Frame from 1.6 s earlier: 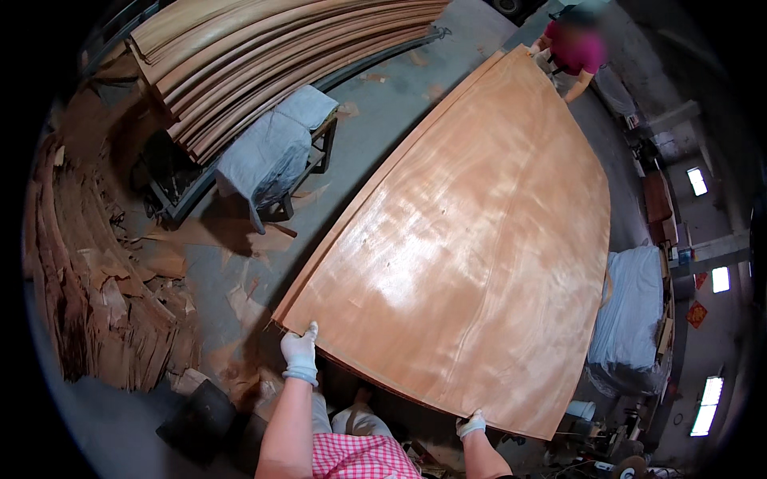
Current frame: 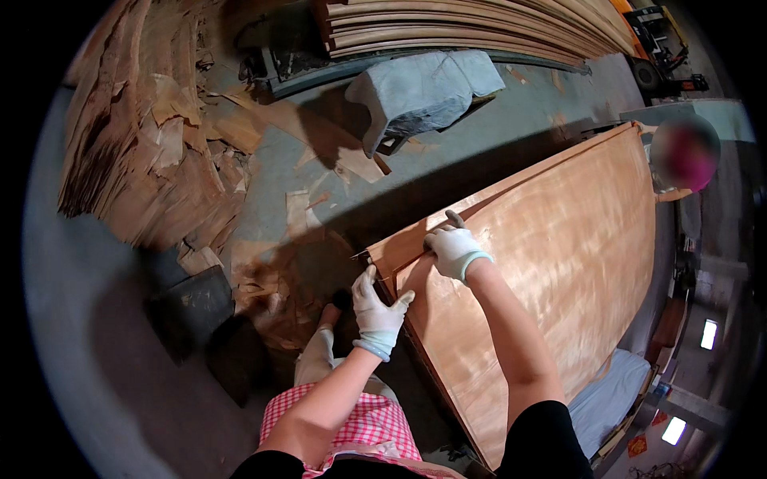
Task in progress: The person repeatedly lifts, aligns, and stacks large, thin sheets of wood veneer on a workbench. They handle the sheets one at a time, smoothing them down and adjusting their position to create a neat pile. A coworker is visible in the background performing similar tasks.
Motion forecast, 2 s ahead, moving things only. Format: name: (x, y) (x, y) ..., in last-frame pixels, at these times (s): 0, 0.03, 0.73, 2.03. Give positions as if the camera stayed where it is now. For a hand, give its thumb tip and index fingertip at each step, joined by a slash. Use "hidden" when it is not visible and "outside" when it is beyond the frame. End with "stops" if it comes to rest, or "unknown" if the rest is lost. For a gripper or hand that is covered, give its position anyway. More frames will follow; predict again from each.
large thin wood veneer sheet: (551, 269) (551, 268) (552, 296) (535, 282)
left hand: (409, 291)/(379, 268) (413, 290)/(378, 264) (511, 340)/(507, 329) (383, 258)/(365, 267)
right hand: (438, 251)/(430, 251) (440, 253)/(433, 253) (439, 383)/(442, 380) (434, 393)/(439, 385)

